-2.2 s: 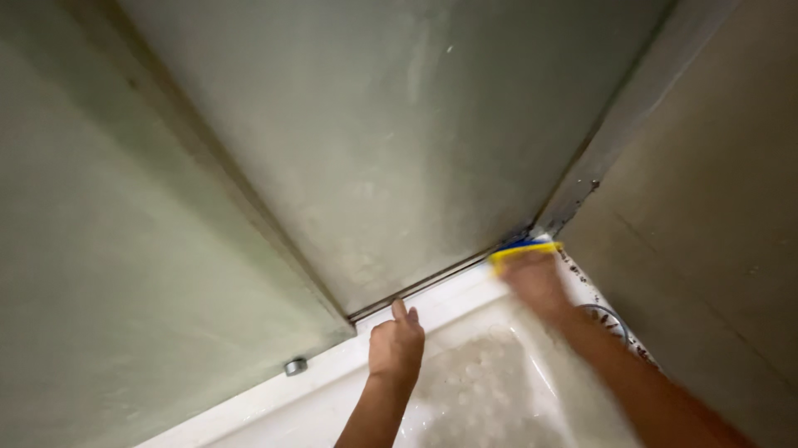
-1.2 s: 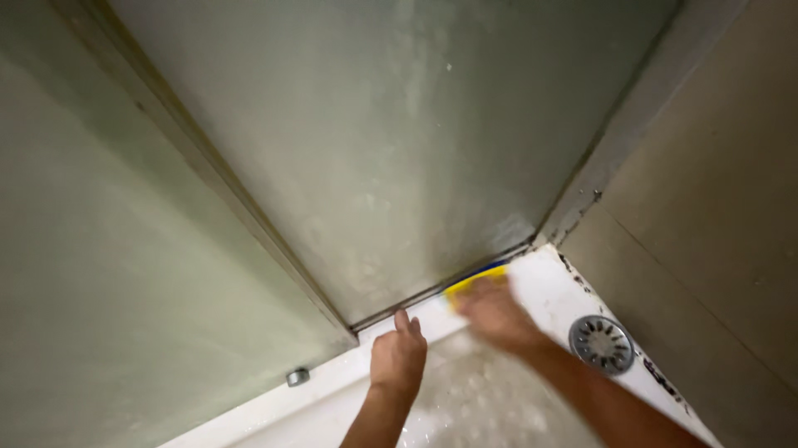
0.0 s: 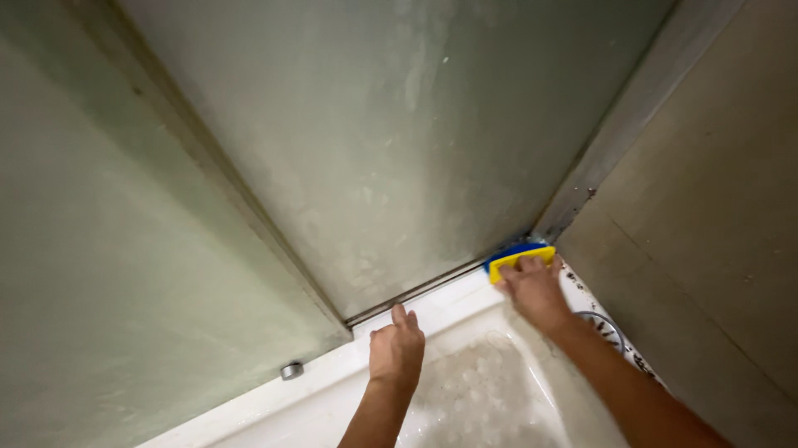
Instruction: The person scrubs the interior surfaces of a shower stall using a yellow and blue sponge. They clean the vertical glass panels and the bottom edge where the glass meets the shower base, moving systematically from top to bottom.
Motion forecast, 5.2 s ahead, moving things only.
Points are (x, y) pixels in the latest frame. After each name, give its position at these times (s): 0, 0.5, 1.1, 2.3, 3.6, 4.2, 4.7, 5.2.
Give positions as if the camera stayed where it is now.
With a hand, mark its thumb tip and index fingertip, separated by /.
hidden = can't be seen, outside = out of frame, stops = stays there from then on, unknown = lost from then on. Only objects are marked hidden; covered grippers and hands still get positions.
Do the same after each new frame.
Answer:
yellow and blue scrub brush: (520, 258) (476, 281) (525, 257) (519, 255) (519, 256) (522, 255) (523, 251) (511, 259)
left hand: (414, 318)/(400, 315) (410, 327)/(395, 328) (399, 344)/(405, 316) (407, 345)/(408, 311) stops
right hand: (498, 285)/(499, 274) (473, 301)/(472, 293) (495, 291)/(498, 280) (516, 285)/(510, 272) (509, 283)/(507, 272) (507, 286)/(503, 271) (513, 281)/(509, 268) (503, 287)/(502, 277)

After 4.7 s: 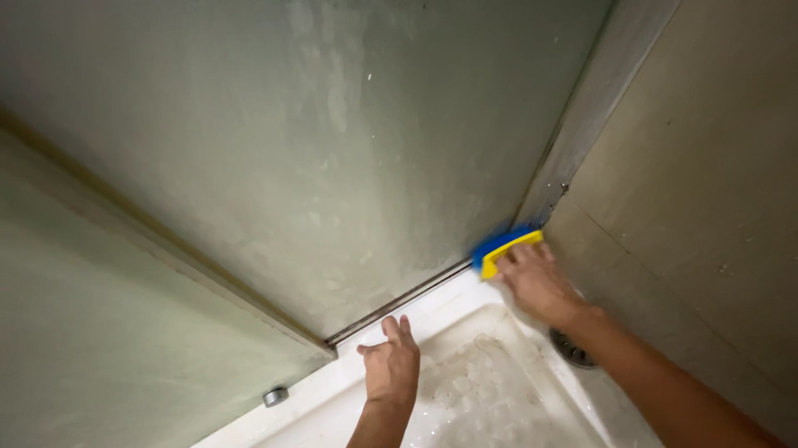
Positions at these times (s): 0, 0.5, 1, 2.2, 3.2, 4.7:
yellow and blue scrub brush: (506, 249) (494, 258) (483, 273) (445, 310) (448, 345) (420, 364)
left hand: (389, 358)/(394, 315) (390, 355)/(396, 315) (391, 357)/(395, 317) (393, 356)/(397, 317) (384, 372)/(398, 341) (308, 420)/(348, 379)
right hand: (497, 282)/(493, 268) (487, 289)/(486, 278) (493, 293)/(487, 281) (435, 323)/(439, 315) (446, 354)/(457, 340) (413, 363)/(436, 357)

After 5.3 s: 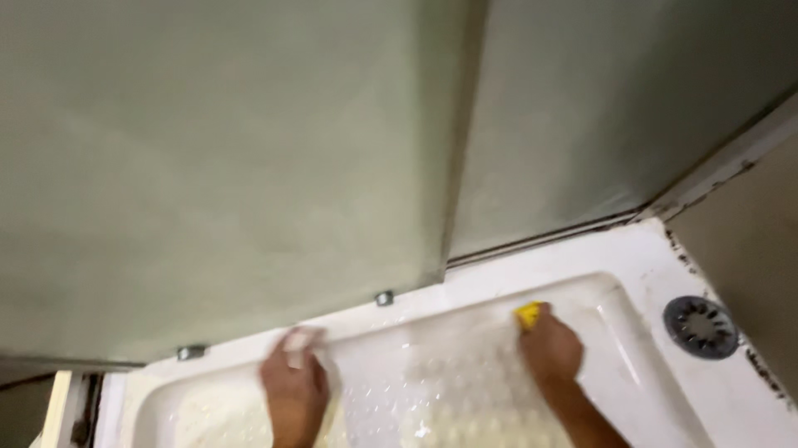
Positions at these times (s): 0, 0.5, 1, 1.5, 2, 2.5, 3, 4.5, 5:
yellow and blue scrub brush: (530, 316) (521, 332) (367, 345) (391, 371) (454, 338) (416, 352) (249, 392) (210, 394) (183, 382)
left hand: (320, 367)/(317, 328) (320, 347)/(236, 356) (301, 354)/(234, 353) (300, 396)/(215, 399) (231, 447)/outside (283, 438)/(197, 407) outside/(90, 444) outside outside
right hand: (517, 323)/(534, 316) (499, 329)/(526, 330) (357, 350)/(377, 341) (394, 389)/(394, 370) (448, 349)/(458, 341) (410, 367)/(398, 348) (234, 420)/(231, 425) (199, 427)/(191, 425) (175, 404)/(161, 399)

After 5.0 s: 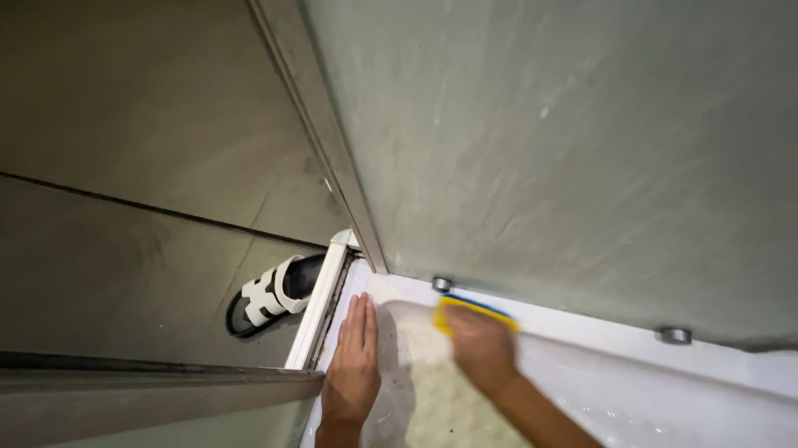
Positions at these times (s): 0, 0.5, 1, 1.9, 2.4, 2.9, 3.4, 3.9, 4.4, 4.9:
yellow and blue scrub brush: (475, 312) (460, 312) (452, 314) (493, 345) (456, 329) (506, 347) (526, 361) (530, 377) (415, 376) (488, 393)
right hand: (459, 327)/(450, 315) (450, 321)/(439, 304) (443, 323)/(433, 310) (471, 359)/(465, 345) (419, 345)/(410, 330) (472, 366)/(468, 354) (520, 373)/(515, 350) (540, 385)/(531, 358) (435, 387)/(431, 362) (515, 393)/(525, 372)

